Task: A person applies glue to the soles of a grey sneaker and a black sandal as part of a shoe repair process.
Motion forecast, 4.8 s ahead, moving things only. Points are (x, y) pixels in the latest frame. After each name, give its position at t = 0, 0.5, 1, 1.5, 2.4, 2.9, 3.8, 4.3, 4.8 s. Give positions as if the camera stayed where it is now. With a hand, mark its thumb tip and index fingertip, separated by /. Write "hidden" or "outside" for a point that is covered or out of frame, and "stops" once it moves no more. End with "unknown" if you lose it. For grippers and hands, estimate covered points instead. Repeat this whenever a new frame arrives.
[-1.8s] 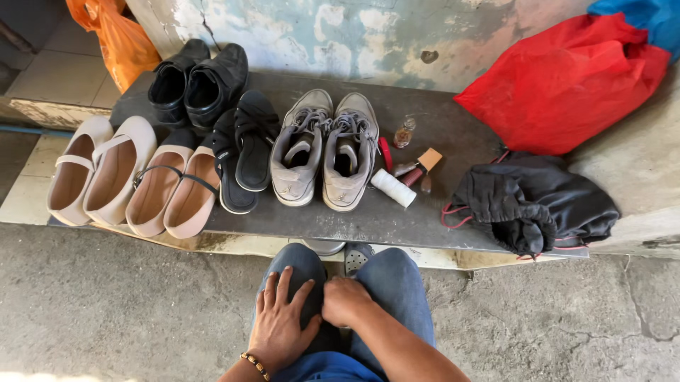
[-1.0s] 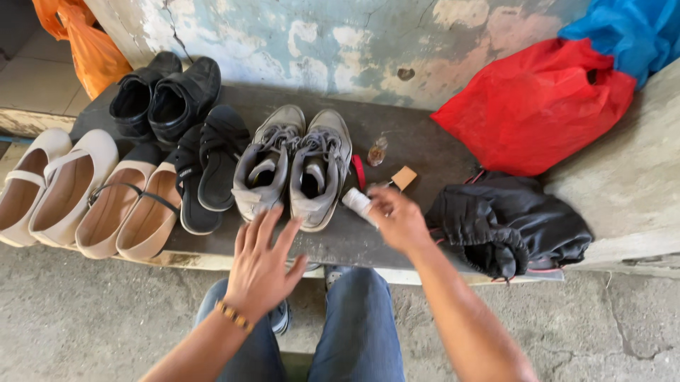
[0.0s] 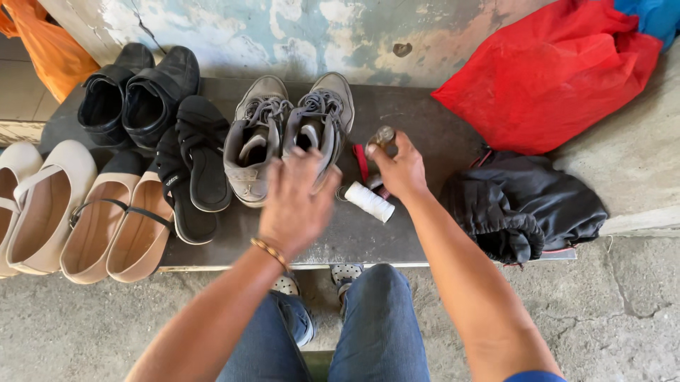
small glass glue bottle: (381, 141) (425, 154) (394, 176) (353, 216) (352, 230) (350, 238) (352, 218) (355, 223) (367, 220)
small metal bottle cap: (386, 134) (432, 146) (403, 168) (350, 213) hidden hidden (346, 209) (349, 217) (335, 204)
white thread spool: (369, 202) (395, 199) (408, 190) stops
red-handled tool: (360, 161) (366, 154) (374, 157) stops
brown wooden-handled awl: hidden (410, 180) (418, 181) (427, 182) stops
left hand: (331, 196)/(337, 173) (386, 207)/(400, 187) (364, 210)/(371, 181) (361, 231)/(344, 212) (357, 210)/(342, 228) (346, 216)/(328, 240) (354, 223)/(339, 218) (347, 234)/(358, 210) (350, 221)/(346, 196)
right hand: (370, 153)/(384, 141) (416, 166)/(427, 146) (390, 187)/(401, 168) (348, 233)/(350, 211) (355, 238)/(362, 230) (341, 255)/(343, 238) (340, 236)/(347, 208) (338, 244)/(350, 226) (348, 240)/(365, 213)

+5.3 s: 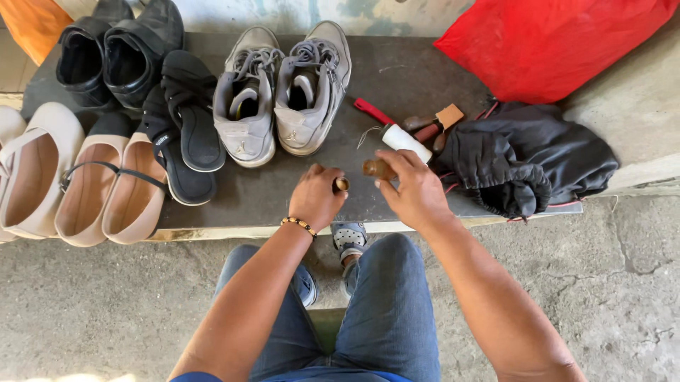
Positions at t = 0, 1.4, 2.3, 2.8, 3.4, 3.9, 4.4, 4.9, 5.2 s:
small glass glue bottle: (379, 169) (360, 159) (352, 163) (352, 163) (352, 160) (357, 157) (359, 163) (372, 168) (359, 183)
small metal bottle cap: (340, 185) (339, 173) (338, 175) (339, 175) (338, 175) (338, 175) (337, 174) (339, 169) (349, 156)
left hand: (347, 199)/(345, 178) (359, 192)/(350, 170) (358, 192)/(349, 172) (360, 193)/(349, 172) (361, 191)/(350, 171) (360, 190)/(347, 170) (360, 188)/(350, 169) (347, 191)/(342, 168) (351, 177)/(355, 148)
right hand: (381, 190)/(379, 159) (374, 162)/(359, 156) (368, 163)/(355, 163) (367, 164)/(353, 160) (368, 163)/(353, 160) (372, 161)/(357, 155) (381, 170)/(364, 153) (362, 194)/(372, 163) (353, 202)/(361, 176)

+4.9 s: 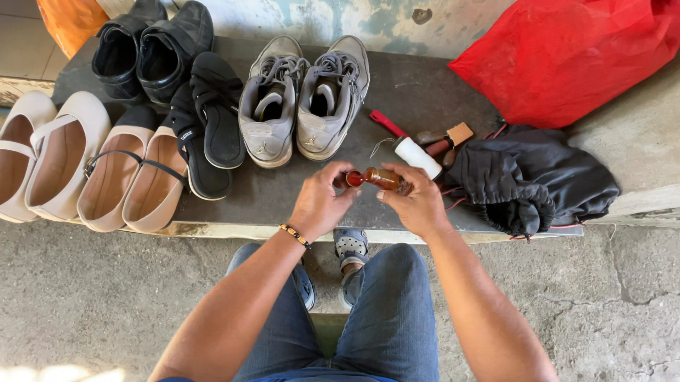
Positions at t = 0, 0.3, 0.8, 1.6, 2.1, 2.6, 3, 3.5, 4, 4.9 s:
grey sneaker (right shoe): (333, 98) (333, 98) (333, 98) (333, 98) (333, 98) (333, 89) (320, 44) (291, 64) (310, 71) (225, 42)
grey sneaker (left shoe): (271, 101) (271, 101) (271, 101) (271, 101) (271, 101) (271, 101) (271, 101) (271, 101) (271, 101) (294, 106)
small glass glue bottle: (386, 179) (372, 193) (379, 191) (385, 136) (365, 136) stops
small metal bottle cap: (354, 178) (367, 165) (356, 172) (357, 189) stops
left hand: (360, 199)/(356, 177) (367, 186)/(373, 159) (359, 191)/(366, 165) (363, 206)/(360, 171) (338, 174)/(333, 145) (324, 127)/(322, 105) (317, 79)/(310, 65) (294, 105)/(282, 85) (320, 129)/(316, 107) (240, 117)/(236, 105)
right hand: (373, 204)/(385, 175) (364, 211)/(372, 187) (372, 211)/(376, 186) (372, 157)/(384, 137) (348, 153)/(370, 123) (380, 209)/(394, 178) (368, 197)/(376, 167) (328, 149)/(347, 109) (300, 151)/(354, 98) (306, 169)/(329, 129)

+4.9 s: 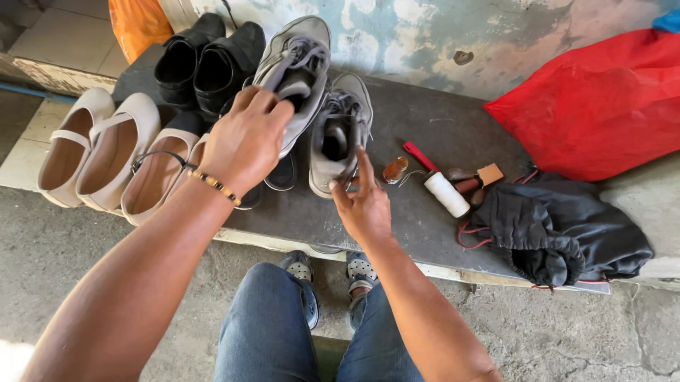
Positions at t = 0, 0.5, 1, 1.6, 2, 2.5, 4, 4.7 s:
grey sneaker (right shoe): (292, 74) (271, 98) (247, 95) stops
grey sneaker (left shoe): (340, 135) (336, 131) (334, 131) (332, 134) (326, 132) (327, 136) stops
left hand: (284, 136)/(282, 126) (289, 144)/(270, 133) (325, 110)/(339, 105) (322, 89)/(330, 92) (328, 79)/(344, 76) (320, 102)/(325, 102) (316, 117)/(313, 108) (317, 109)/(318, 111)
right hand: (338, 192)/(364, 156) (348, 175)/(351, 159) (323, 134)/(329, 119) (329, 132)/(332, 115) (309, 109)/(314, 105) (318, 110)/(320, 109) (325, 113)/(324, 114) (327, 118)/(328, 102)

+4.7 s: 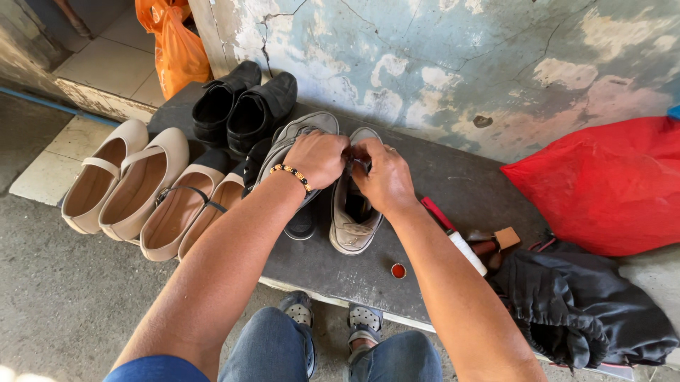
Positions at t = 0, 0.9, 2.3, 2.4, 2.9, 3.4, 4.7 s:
left hand: (346, 162)/(346, 163) (346, 164)/(346, 163) (347, 163)/(356, 155) (346, 170)/(357, 155) (351, 178)/(358, 155) (342, 171)/(360, 153) (332, 165)/(337, 170)

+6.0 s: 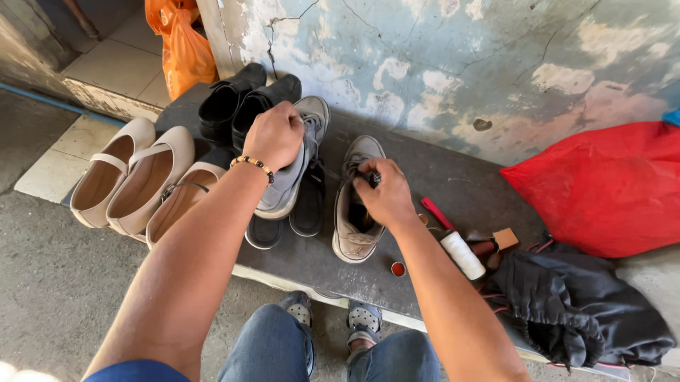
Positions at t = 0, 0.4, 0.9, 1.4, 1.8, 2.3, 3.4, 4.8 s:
grey sneaker (right shoe): (292, 157) (293, 158) (299, 162) (292, 173) stops
grey sneaker (left shoe): (359, 199) (359, 200) (380, 165) (363, 362) outside (333, 378) outside outside
left hand: (300, 130)/(302, 130) (331, 156)/(326, 151) (327, 142)/(326, 137) (342, 324)/(342, 307) outside (311, 355)/(312, 355) outside (361, 376)/(369, 359)
right hand: (359, 189)/(364, 178) (379, 203)/(380, 183) (427, 192)/(422, 148) (402, 345)/(379, 310) outside outside/(402, 362) outside/(393, 368) outside/(423, 329)

